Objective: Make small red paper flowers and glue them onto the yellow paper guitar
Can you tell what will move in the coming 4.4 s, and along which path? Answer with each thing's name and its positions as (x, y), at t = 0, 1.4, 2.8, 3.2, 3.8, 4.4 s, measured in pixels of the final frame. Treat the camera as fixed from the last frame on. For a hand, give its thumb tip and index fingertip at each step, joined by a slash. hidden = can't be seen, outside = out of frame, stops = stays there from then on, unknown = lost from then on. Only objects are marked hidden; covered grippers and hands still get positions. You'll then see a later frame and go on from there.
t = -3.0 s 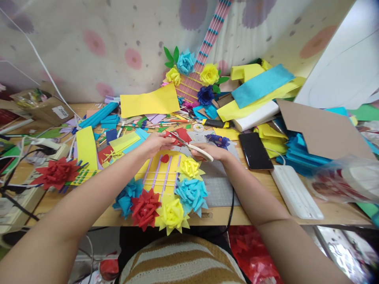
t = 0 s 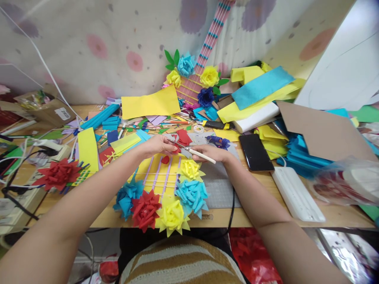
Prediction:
white-handled scissors: (193, 151) (195, 135) (195, 151) (193, 149) stops
small folded red paper cutout: (176, 147) (182, 139) (175, 148) (175, 145) (177, 144) (178, 143)
left hand: (180, 150)/(178, 150) (186, 147)/(181, 147) (177, 148)/(172, 150) (179, 144)/(174, 146) (179, 145)/(174, 145) (181, 141)/(177, 142)
right hand: (190, 159)/(195, 158) (184, 144)/(191, 143) (191, 158)/(200, 157) (190, 156)/(194, 156) (190, 157)/(197, 158) (191, 156)/(195, 155)

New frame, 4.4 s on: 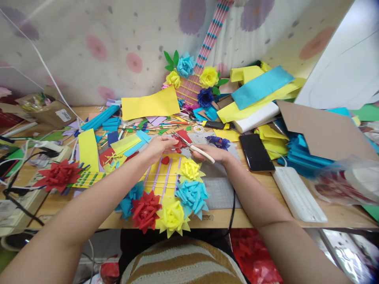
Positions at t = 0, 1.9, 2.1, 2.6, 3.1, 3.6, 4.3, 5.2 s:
white-handled scissors: (194, 148) (193, 146) (193, 146) (193, 145) (194, 136) (191, 136) (187, 142) (188, 141)
small folded red paper cutout: (178, 144) (180, 141) (180, 140) (180, 141) (180, 145) (183, 139) (165, 159) (165, 160)
left hand: (181, 142)/(177, 143) (178, 138)/(179, 138) (179, 137)/(178, 137) (180, 137)/(177, 138) (183, 143)/(181, 144) (186, 147)/(183, 144) (168, 159)/(166, 155) (171, 153)/(168, 147)
right hand: (191, 156)/(195, 156) (188, 154)/(193, 155) (188, 153)/(193, 154) (188, 149)/(193, 153) (183, 147)/(188, 145) (179, 151)/(187, 145) (185, 150)/(189, 145) (186, 148)/(189, 144)

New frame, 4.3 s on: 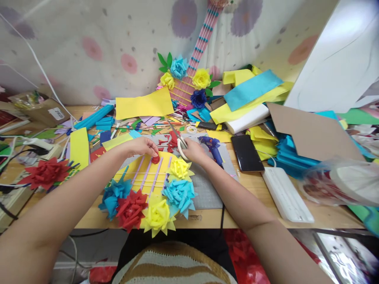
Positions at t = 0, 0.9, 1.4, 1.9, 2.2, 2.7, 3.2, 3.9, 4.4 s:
white-handled scissors: (179, 142) (180, 141) (190, 138) (188, 139) (187, 141) (183, 141) (182, 144) (184, 151) (184, 151)
long red paper strip: (120, 157) (120, 157) (120, 157) (120, 157) (120, 157) (120, 157) (119, 155) (148, 143) (149, 146)
flat red paper scrap: (174, 137) (174, 137) (176, 137) (177, 127) stops
left hand: (159, 158)/(157, 154) (161, 152)/(159, 147) (183, 145)/(175, 155) (177, 132)/(173, 134) (167, 149)/(166, 145) (143, 135)/(139, 136) (125, 153)/(123, 152) (154, 142)/(151, 139) (160, 149)/(156, 144)
right hand: (177, 149)/(181, 145) (177, 148)/(182, 144) (186, 144)/(187, 143) (186, 145)/(187, 144) (186, 145)/(187, 144) (183, 146)/(186, 145) (184, 148)/(190, 145) (168, 138)/(171, 134) (158, 141)/(158, 137)

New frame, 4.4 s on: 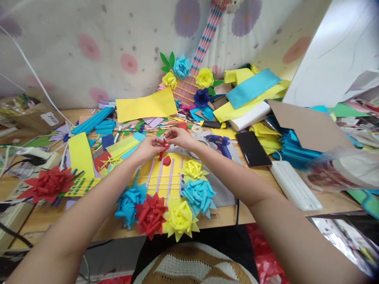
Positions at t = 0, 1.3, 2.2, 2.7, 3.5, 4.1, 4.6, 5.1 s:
white-handled scissors: (194, 151) (194, 151) (194, 151) (194, 151) (190, 145) (193, 143) (192, 144) (185, 142)
long red paper strip: (163, 148) (159, 150) (153, 148) (168, 144) (170, 144) (166, 146) stops
left hand: (171, 150)/(165, 145) (166, 143)/(162, 141) (148, 139)/(143, 139) (172, 152)/(167, 142) (171, 146)/(170, 141) (167, 142)/(168, 139) (164, 140)/(164, 139) (169, 142)/(167, 138)
right hand: (166, 142)/(166, 138) (172, 147)/(168, 141) (178, 145)/(174, 140) (175, 144)/(171, 139) (196, 146)/(192, 141) (200, 152)/(200, 148) (193, 150)/(197, 140) (186, 147)/(190, 137)

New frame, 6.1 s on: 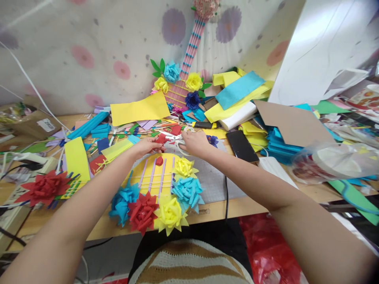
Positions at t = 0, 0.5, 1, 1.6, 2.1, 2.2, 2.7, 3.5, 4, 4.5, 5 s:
long red paper strip: (159, 142) (144, 143) (130, 145) stops
right hand: (179, 145)/(184, 137) (181, 145)/(187, 136) (181, 148)/(185, 141) (172, 153)/(169, 138) (173, 151)/(172, 139) (172, 151)/(171, 141) (173, 152)/(171, 143) (172, 150)/(173, 145) (171, 149)/(172, 144) (172, 146)/(175, 139) (173, 142)/(175, 139)

